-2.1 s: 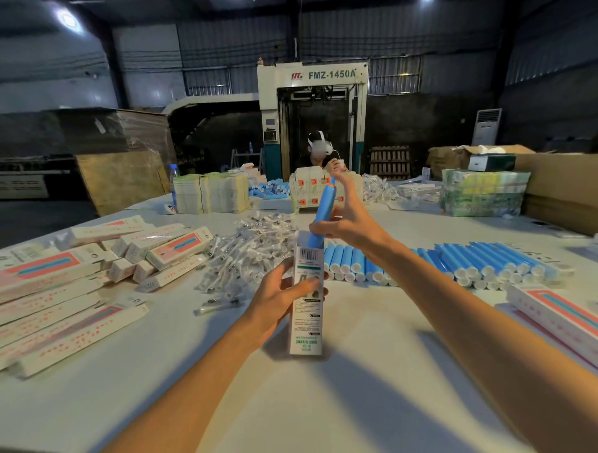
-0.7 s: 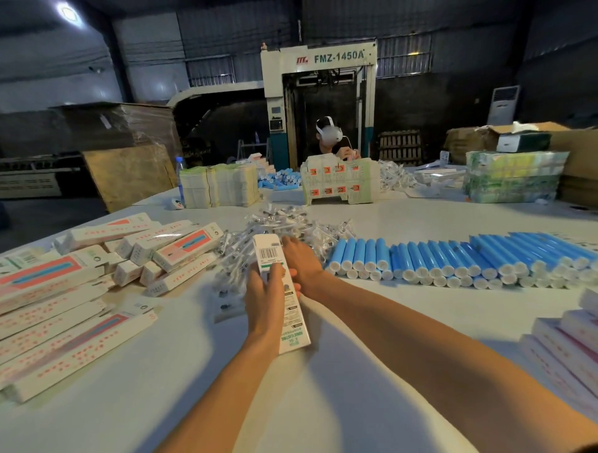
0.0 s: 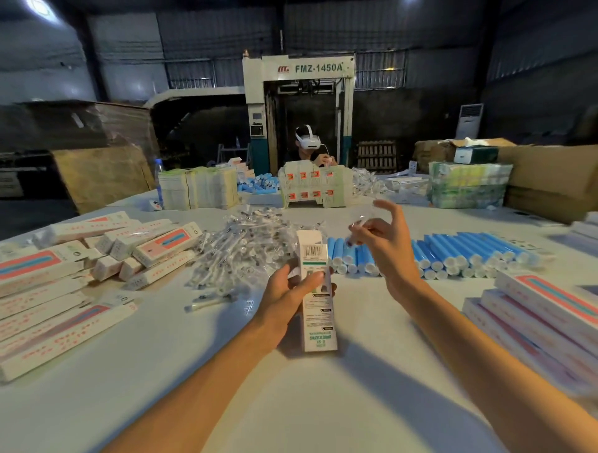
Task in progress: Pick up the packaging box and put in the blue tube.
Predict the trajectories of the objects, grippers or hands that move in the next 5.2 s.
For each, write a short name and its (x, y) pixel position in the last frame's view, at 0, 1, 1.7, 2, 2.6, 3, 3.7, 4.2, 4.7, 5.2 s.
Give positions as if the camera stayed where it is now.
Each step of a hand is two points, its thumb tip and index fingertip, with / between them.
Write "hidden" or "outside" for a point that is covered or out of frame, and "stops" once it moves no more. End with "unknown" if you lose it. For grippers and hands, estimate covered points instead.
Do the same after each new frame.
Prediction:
white toothbrush packaging box: (317, 294) (314, 290) (317, 301) (313, 301) (309, 306) (310, 304) (304, 306) (306, 303) (306, 304) (316, 297)
left hand: (322, 277)/(313, 262) (321, 274)/(297, 236) (341, 297)/(315, 247) (336, 301)/(319, 251) (331, 302)/(317, 252) (334, 304)/(316, 246) (325, 301)/(314, 242) (324, 299)/(311, 246) (327, 298)/(306, 251) (325, 278)/(303, 246)
right hand: (353, 226)/(371, 205) (324, 264)/(327, 240) (325, 269)/(326, 255) (335, 239)/(333, 237) (330, 239)/(324, 247) (329, 245)/(327, 245) (322, 256)/(314, 245) (321, 260)/(322, 247) (322, 262)/(316, 248) (329, 264)/(306, 270)

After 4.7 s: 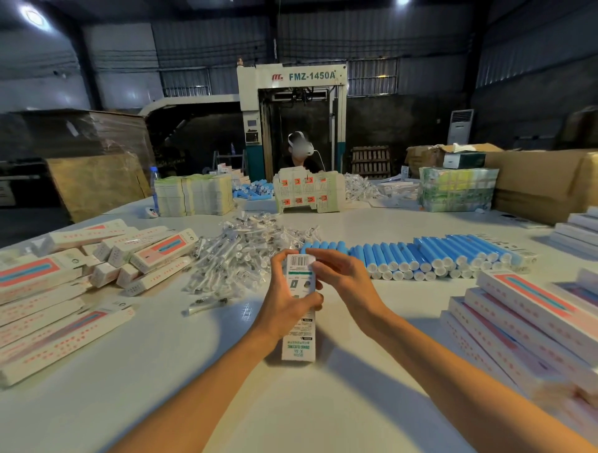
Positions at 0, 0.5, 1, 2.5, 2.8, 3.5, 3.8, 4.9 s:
white toothbrush packaging box: (300, 306) (310, 306) (534, 264) hidden hidden (524, 278) stops
white toothbrush packaging box: (67, 342) (67, 342) (67, 342) (67, 342) (80, 336) (304, 276) (305, 290) (299, 288)
blue tube: hidden hidden hidden hidden hidden hidden (364, 256) (342, 188)
left hand: (319, 299)/(299, 255) (317, 280)/(296, 251) (332, 310)/(343, 309) (154, 304)/(126, 275) (123, 313)/(100, 298) (285, 228)/(310, 247) (300, 267)/(312, 271) (319, 263)/(318, 251)
right hand: (314, 266)/(308, 252) (321, 267)/(298, 273) (492, 244)/(516, 244) (308, 280)/(307, 301) (305, 280)/(304, 301) (333, 258)/(335, 256) (356, 266)/(359, 256) (332, 193)/(332, 192)

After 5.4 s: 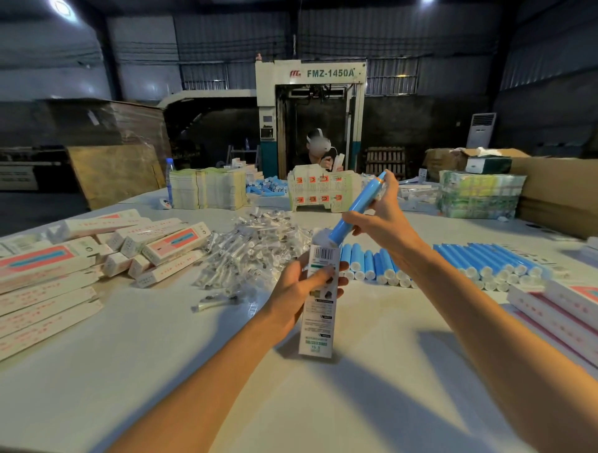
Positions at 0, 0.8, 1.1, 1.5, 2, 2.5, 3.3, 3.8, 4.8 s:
white toothbrush packaging box: (320, 297) (277, 282) (268, 277) (274, 277) (305, 291) (323, 299) (320, 294) (317, 301) (322, 306)
brush head in clear wrapper: hidden hidden hidden hidden (337, 238) (329, 219) hidden hidden hidden
left hand: (333, 268)/(332, 255) (277, 251)/(274, 245) (267, 248)/(266, 240) (275, 250)/(274, 240) (311, 263)/(313, 254) (335, 268)/(333, 255) (326, 264)/(311, 240) (340, 289)/(318, 250) (345, 296)/(327, 250)
right hand: (342, 217)/(383, 167) (307, 257)/(300, 254) (262, 288)/(262, 286) (269, 279)/(267, 263) (353, 254)/(351, 215) (327, 227)/(332, 203) (331, 261)/(331, 241) (331, 260)/(325, 255) (343, 251)/(336, 248)

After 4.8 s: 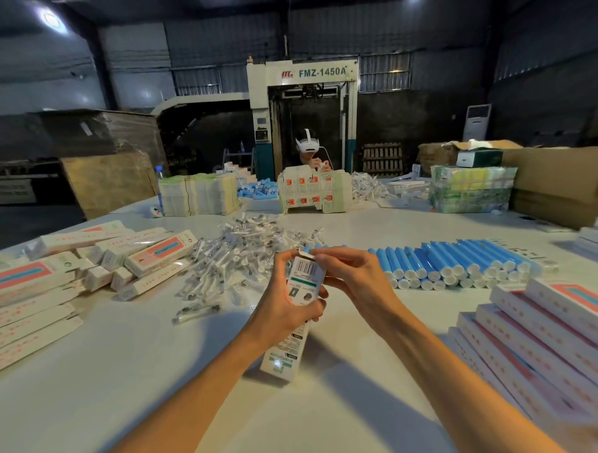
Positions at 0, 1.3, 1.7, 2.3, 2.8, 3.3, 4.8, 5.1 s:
white toothbrush packaging box: (293, 316) (285, 313) (287, 310) (384, 287) outside (496, 296) stops
white toothbrush packaging box: (36, 275) (36, 275) (36, 275) hidden hidden hidden (73, 249) (253, 261)
left hand: (322, 303)/(304, 256) (310, 294)/(291, 256) (306, 280)/(278, 251) (338, 313)/(346, 311) (349, 342)/(362, 345) (336, 324)/(348, 334) (115, 260)/(95, 252) (270, 241)/(270, 244)
right hand: (318, 256)/(311, 253) (302, 271)/(300, 256) (307, 266)/(306, 255) (361, 244)/(367, 243) outside (378, 243)/(390, 254) (292, 284)/(286, 302) (313, 278)/(309, 281)

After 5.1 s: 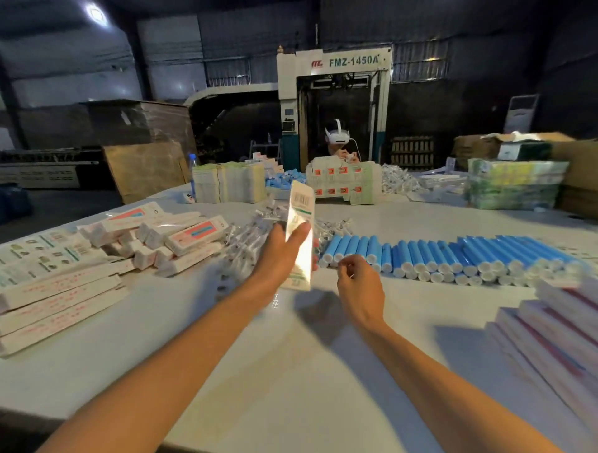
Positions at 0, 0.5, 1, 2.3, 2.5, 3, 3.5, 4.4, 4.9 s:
white toothbrush packaging box: (299, 237) (324, 264) (319, 270) (306, 271) (277, 265) (284, 258) (320, 274) (325, 278) (331, 279)
left hand: (306, 226)/(305, 229) (335, 258)/(335, 253) (327, 259)/(331, 254) (313, 255)/(317, 253) (283, 250)/(287, 247) (289, 243)/(294, 242) (328, 265)/(334, 254) (335, 268)/(314, 229) (351, 285)/(323, 231)
right hand: (345, 265)/(340, 267) (404, 258)/(403, 248) (392, 270)/(400, 241) (331, 225)/(327, 221) (310, 267)/(302, 269) (301, 281)/(298, 280) (376, 184)/(367, 180) (332, 260)/(340, 231) (334, 258)/(340, 235)

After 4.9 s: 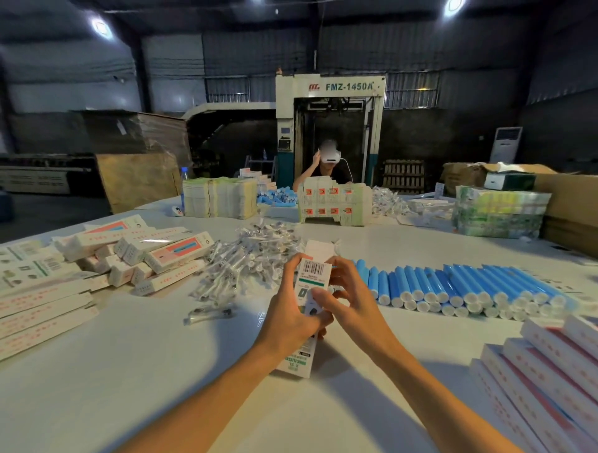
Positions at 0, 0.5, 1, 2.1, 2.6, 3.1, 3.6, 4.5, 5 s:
white toothbrush packaging box: (306, 313) (309, 325) (306, 326) (298, 320) (296, 315) (341, 291) outside outside hidden
left hand: (332, 313)/(306, 255) (333, 327)/(326, 262) (334, 329)/(325, 264) (324, 316)/(309, 256) (317, 291)/(286, 259) (316, 287)/(327, 291) (340, 345)/(353, 351) (338, 345)/(354, 352) (298, 318)/(304, 319)
right hand: (315, 284)/(322, 261) (347, 263)/(345, 254) (343, 261)/(341, 268) (321, 274)/(321, 261) (315, 279)/(310, 269) (338, 280)/(339, 271) outside (596, 231)/(581, 227) (321, 313)/(317, 319)

